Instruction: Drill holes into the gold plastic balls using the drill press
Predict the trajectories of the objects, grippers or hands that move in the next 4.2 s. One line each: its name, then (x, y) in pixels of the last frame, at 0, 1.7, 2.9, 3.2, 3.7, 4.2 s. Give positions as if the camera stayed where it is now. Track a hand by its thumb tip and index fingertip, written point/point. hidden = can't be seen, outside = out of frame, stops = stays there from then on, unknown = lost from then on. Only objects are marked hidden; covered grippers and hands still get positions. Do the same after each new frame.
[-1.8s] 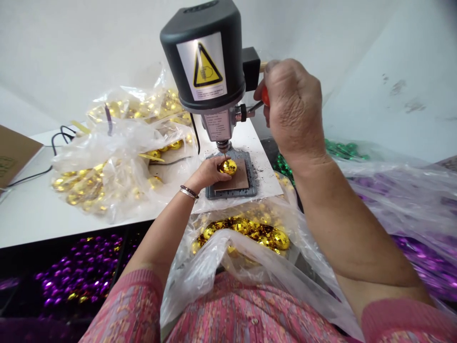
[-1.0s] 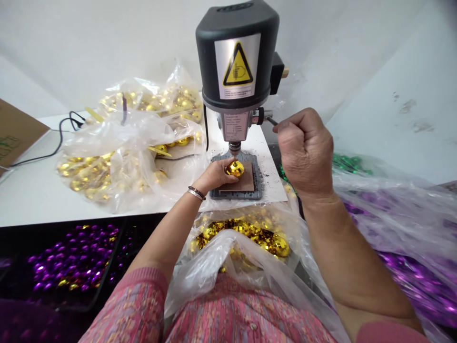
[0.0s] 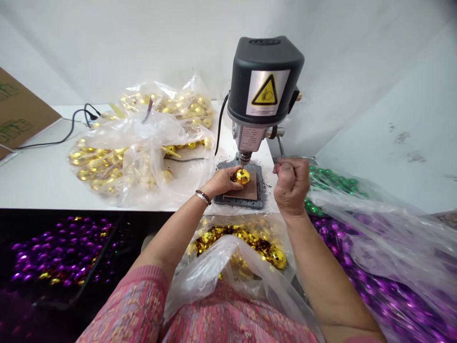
gold plastic ball: hidden (187, 172) (241, 174) (239, 174) (236, 171) hidden
drill press lever with red knob: (281, 152) (292, 134) (297, 122) (292, 131) (290, 135) (293, 135)
left hand: (243, 187)/(245, 168) (191, 180)/(189, 166) (243, 183)/(242, 166) (242, 183)/(240, 166) (242, 178)/(238, 170) unknown
right hand: (287, 162)/(278, 162) (312, 116)/(298, 138) (318, 85)/(303, 112) (308, 109)/(303, 131) (303, 129)/(296, 143) (301, 123)/(299, 140)

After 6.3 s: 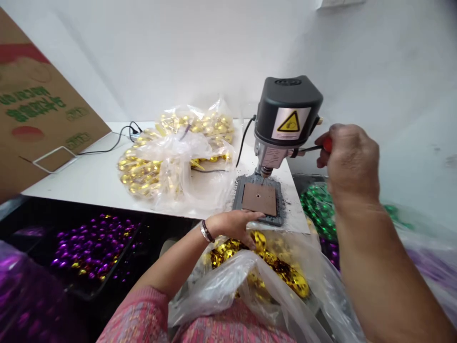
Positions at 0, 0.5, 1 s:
tied clear bag of gold balls: (159, 170) (158, 160) (164, 169)
left hand: (254, 245)/(266, 217) (175, 142)/(166, 132) (188, 168)/(190, 158)

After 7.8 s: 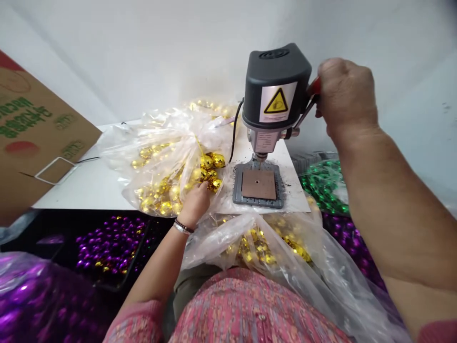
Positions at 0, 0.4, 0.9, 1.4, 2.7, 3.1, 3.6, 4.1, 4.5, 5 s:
gold plastic ball: hidden (218, 178) (230, 185) hidden (259, 175) (260, 176) (260, 176) (260, 176) (259, 176) (256, 179)
drill press lever with red knob: (308, 107) (307, 111) (307, 115) (315, 122) (310, 113) (308, 110) (304, 137) (302, 144) (299, 146) (308, 128)
left hand: (206, 188)/(210, 182) (216, 185)/(217, 172) (224, 183)/(228, 171) unknown
right hand: (328, 62)/(315, 89) (331, 63)/(314, 93) (333, 66)/(315, 92) (327, 88)/(330, 115) (333, 64)/(330, 90) (325, 59)/(316, 81) (322, 128)/(319, 145) (308, 153)/(302, 154) (303, 162)/(298, 159) (336, 91)/(320, 116)

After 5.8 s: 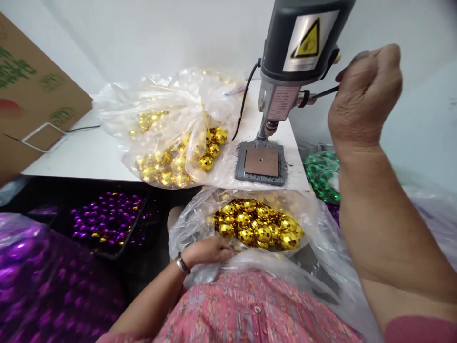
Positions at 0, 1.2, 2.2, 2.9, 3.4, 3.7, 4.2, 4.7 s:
gold plastic ball: hidden (241, 152) (260, 149) (263, 151) (263, 153) (263, 153) (260, 152) hidden
drill press lever with red knob: (327, 92) (329, 89) (332, 88) (327, 95) (320, 106) (318, 110) (329, 84) (328, 88)
left hand: (237, 254)/(235, 259) (244, 149)/(243, 143) (264, 158)/(261, 144) (266, 161)/(265, 148) (265, 162)/(263, 146) (265, 162)/(262, 147) (263, 163)/(262, 150) (214, 144)/(214, 140)
right hand: (369, 47)/(359, 68) (353, 51)/(355, 72) (346, 52)/(359, 72) (338, 84)/(340, 99) (327, 112)/(318, 120) (323, 120)/(315, 121) (373, 37)/(348, 77) (375, 45)/(348, 78)

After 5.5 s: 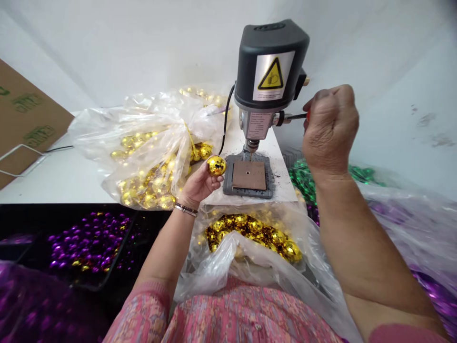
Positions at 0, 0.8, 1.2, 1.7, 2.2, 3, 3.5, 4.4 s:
gold plastic ball: (216, 166) (51, 255) stops
gold plastic ball: hidden hidden (207, 150) (236, 166) (247, 166) (250, 166) (251, 167) (245, 176)
drill press lever with red knob: (298, 116) (299, 116) (299, 116) (301, 114) (304, 109) (299, 126) (295, 130) (300, 113)

